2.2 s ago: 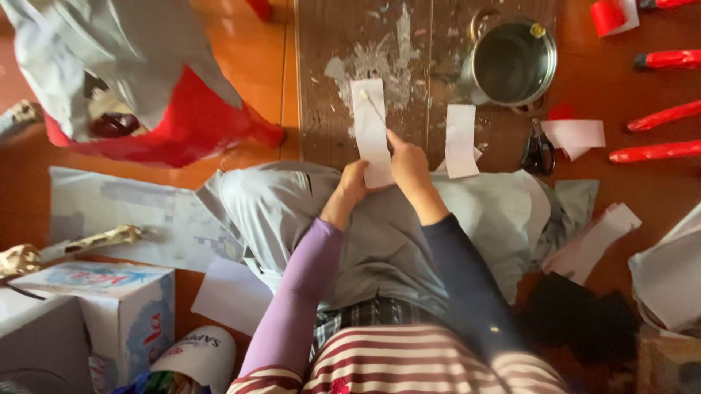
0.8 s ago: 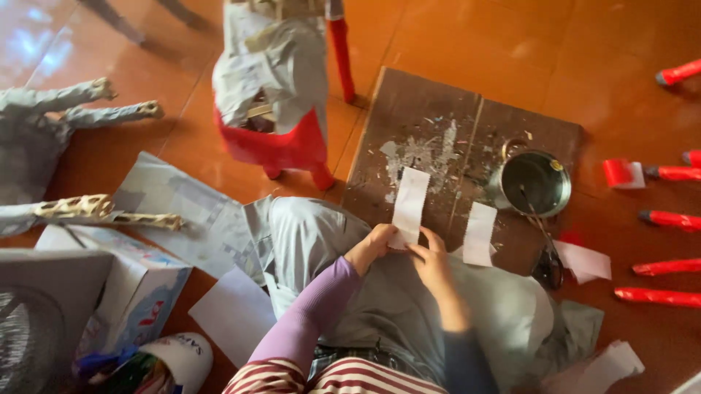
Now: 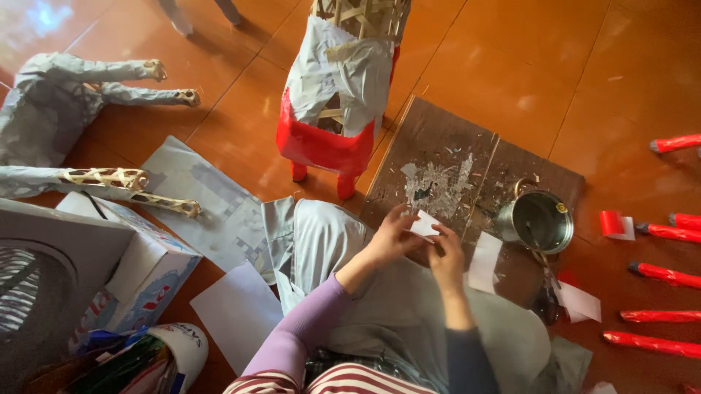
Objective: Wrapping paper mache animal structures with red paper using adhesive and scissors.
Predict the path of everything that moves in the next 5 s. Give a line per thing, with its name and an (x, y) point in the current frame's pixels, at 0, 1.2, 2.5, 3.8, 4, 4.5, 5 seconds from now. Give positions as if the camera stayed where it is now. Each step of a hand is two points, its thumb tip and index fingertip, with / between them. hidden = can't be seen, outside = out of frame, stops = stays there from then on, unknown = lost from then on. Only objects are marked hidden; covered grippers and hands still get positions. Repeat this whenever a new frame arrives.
red paper strip with white back: (425, 225) (340, 121) (349, 115) hidden hidden hidden hidden
left hand: (414, 233)/(414, 211) (254, 83)/(265, 109) (285, 87)/(295, 79) (382, 240)/(392, 227) (439, 245)/(436, 240) (438, 256)/(432, 249) (437, 254)/(432, 248)
right hand: (429, 242)/(428, 236) (408, 145)/(399, 155) (389, 135)/(400, 109) (560, 273)/(556, 264) (604, 290)/(595, 283) (626, 237)/(633, 239) (593, 236)/(591, 229)

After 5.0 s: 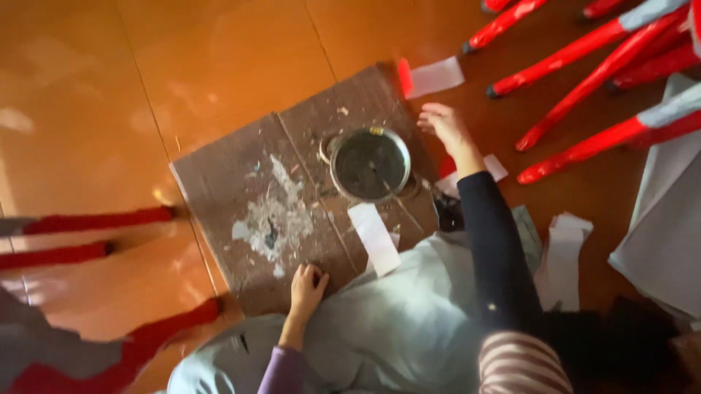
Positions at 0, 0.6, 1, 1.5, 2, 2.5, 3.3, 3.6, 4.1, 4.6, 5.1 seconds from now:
red paper strip with white back: (429, 77) (418, 67) (336, 112) (313, 264) (323, 234) (320, 233) (316, 221) (317, 220) (317, 228) (308, 228) (305, 239)
thin glue stick applicator: (394, 197) (394, 197) (394, 197) (394, 197) (371, 195) (347, 221) (319, 292) (315, 308) (290, 229) (275, 236) (340, 194)
left hand: (326, 277)/(317, 277) (328, 275)/(320, 274) (324, 264)/(326, 267) (314, 264)/(316, 266) (325, 246)/(323, 239) (324, 249)/(325, 237) (324, 247)/(333, 240) (323, 248)/(332, 239) (323, 251)/(334, 241) (317, 263)/(304, 252) (318, 274)/(321, 262)
right hand: (426, 114)/(421, 106) (386, 108)/(382, 91) (344, 191)/(328, 161) (344, 252)/(346, 249) (393, 221)/(391, 203) (375, 236)/(367, 227) (364, 300)/(353, 286) (366, 320)/(354, 306) (339, 238)/(327, 224) (330, 240)/(316, 226) (383, 200)/(377, 190)

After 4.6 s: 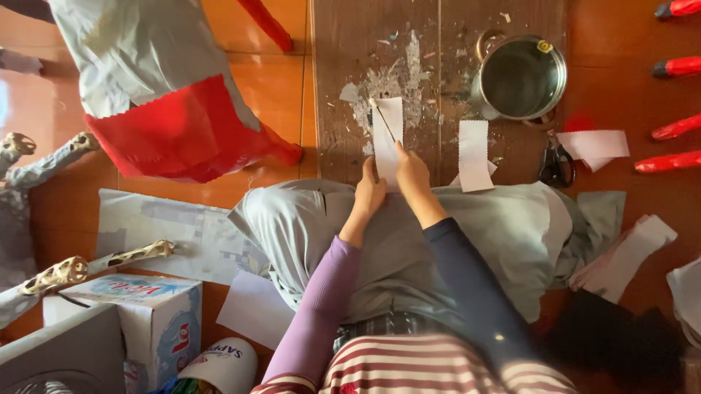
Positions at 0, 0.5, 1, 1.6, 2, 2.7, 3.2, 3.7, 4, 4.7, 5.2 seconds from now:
red paper strip with white back: (388, 140) (385, 148) (378, 159) (261, 205) (121, 166) (158, 151) (167, 143) (158, 145) (153, 136) (164, 121) (147, 116)
thin glue stick applicator: (386, 124) (500, 101) (532, 155) stops
left hand: (380, 177)/(368, 162) (381, 187)/(387, 177) (377, 186)/(381, 177) (173, 252)/(167, 252) (26, 206)/outside (90, 183)/(63, 143) (116, 171)/(110, 138) (104, 167)/(109, 134) (96, 166)/(113, 129) (107, 151)/(128, 126) (217, 227)/(219, 220)
right hand: (406, 160)/(400, 141) (491, 141)/(488, 129) (443, 164)/(433, 158) (364, 149)/(354, 144) (243, 103)/(248, 125) (242, 130)/(246, 140) (244, 133)/(247, 141) (239, 142)/(232, 94) (226, 143)/(217, 96) (233, 140)/(222, 91) (245, 174)/(239, 119)

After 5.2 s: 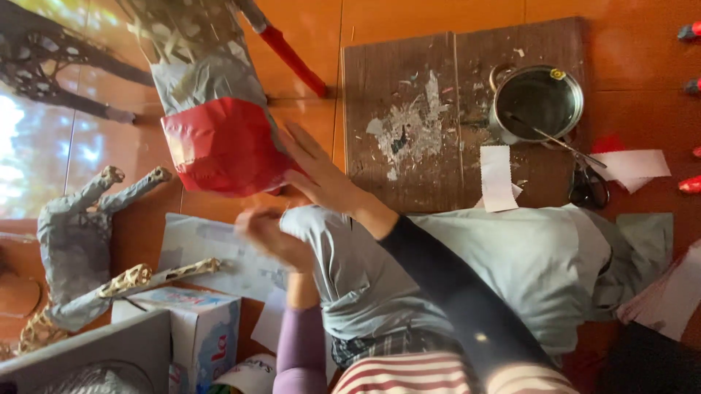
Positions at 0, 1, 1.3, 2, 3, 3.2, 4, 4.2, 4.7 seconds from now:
red-handled scissors: hidden hidden hidden hidden hidden hidden hidden (486, 268) (435, 243)
pinkish zigzag-edged paper strips: hidden (676, 279) (675, 264) (680, 266) (401, 186) (401, 177) (392, 177) (392, 185) (397, 191)
left hand: (264, 217)/(266, 212) (434, 294)/(443, 292) (426, 278)/(435, 267) (431, 258)/(438, 251) (395, 169)/(392, 158) (399, 184)/(395, 172) (382, 184)/(372, 161) (382, 190)/(378, 166) (386, 190)/(387, 164)
right hand: (287, 172)/(284, 128) (671, 289)/(675, 283) (678, 262)/(681, 250) (683, 272)/(692, 262) (616, 304)/(624, 291) (618, 288)/(621, 272) (540, 259)/(538, 245) (478, 265)/(476, 251) (442, 267)/(430, 255)

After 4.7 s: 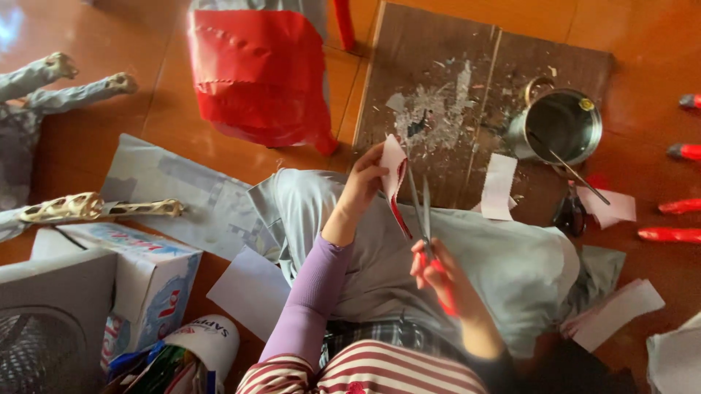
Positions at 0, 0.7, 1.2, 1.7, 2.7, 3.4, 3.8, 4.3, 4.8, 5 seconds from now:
red-handled scissors: (427, 243) (442, 218) (487, 176) (478, 171) (482, 170) (395, 249) (449, 234) (503, 234) (521, 238) (538, 238)
pinkish zigzag-edged paper strips: (394, 175) (410, 195) (416, 187) (414, 184) (418, 188) (396, 189) (392, 194) (394, 198) (396, 198) (407, 219)
left hand: (384, 171)/(392, 143) (402, 193)/(419, 173) (405, 190)/(413, 162) (401, 187)/(411, 158) (409, 186)/(420, 155) (399, 168)/(418, 167) (391, 170)/(408, 181) (394, 177)/(411, 183) (396, 183)/(409, 192) (404, 205)/(409, 221)
right hand: (430, 270)/(415, 252) (442, 239)/(424, 243) (434, 202)/(460, 182) (433, 198)/(456, 177) (444, 187)/(468, 175) (394, 266)/(387, 249) (418, 266)/(416, 251) (467, 276)/(436, 257) (479, 277)/(446, 262) (496, 269)/(447, 262)

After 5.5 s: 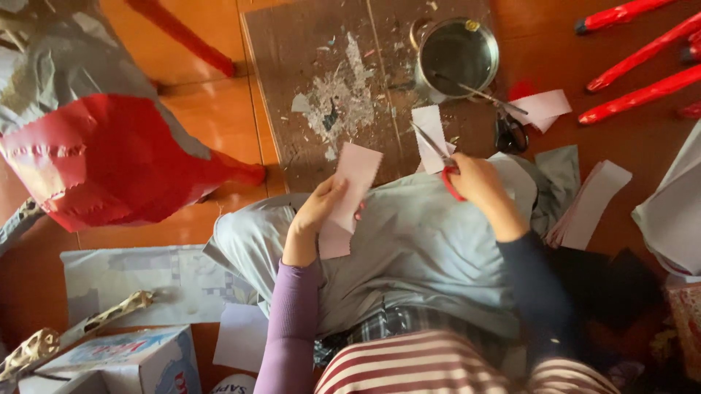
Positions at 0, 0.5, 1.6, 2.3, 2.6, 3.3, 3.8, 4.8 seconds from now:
red-handled scissors: (447, 161) (437, 150) stops
pinkish zigzag-edged paper strips: (350, 195) (341, 187) (357, 133) (341, 133) (341, 132) (339, 130) (342, 126) (368, 140)
left hand: (346, 183)/(360, 187) (331, 168)/(354, 175) (368, 170)/(359, 169) (390, 184)/(384, 146) (327, 214)/(324, 184) (305, 272)/(305, 249) (338, 164)/(338, 147) (350, 168)/(357, 166)
right hand: (449, 172)/(452, 165) (478, 147)/(475, 142) (371, 165)/(364, 152) (352, 159)/(350, 148) (352, 158)/(349, 146) (351, 160)/(346, 149) (349, 156)/(346, 142) (363, 189)/(358, 172)

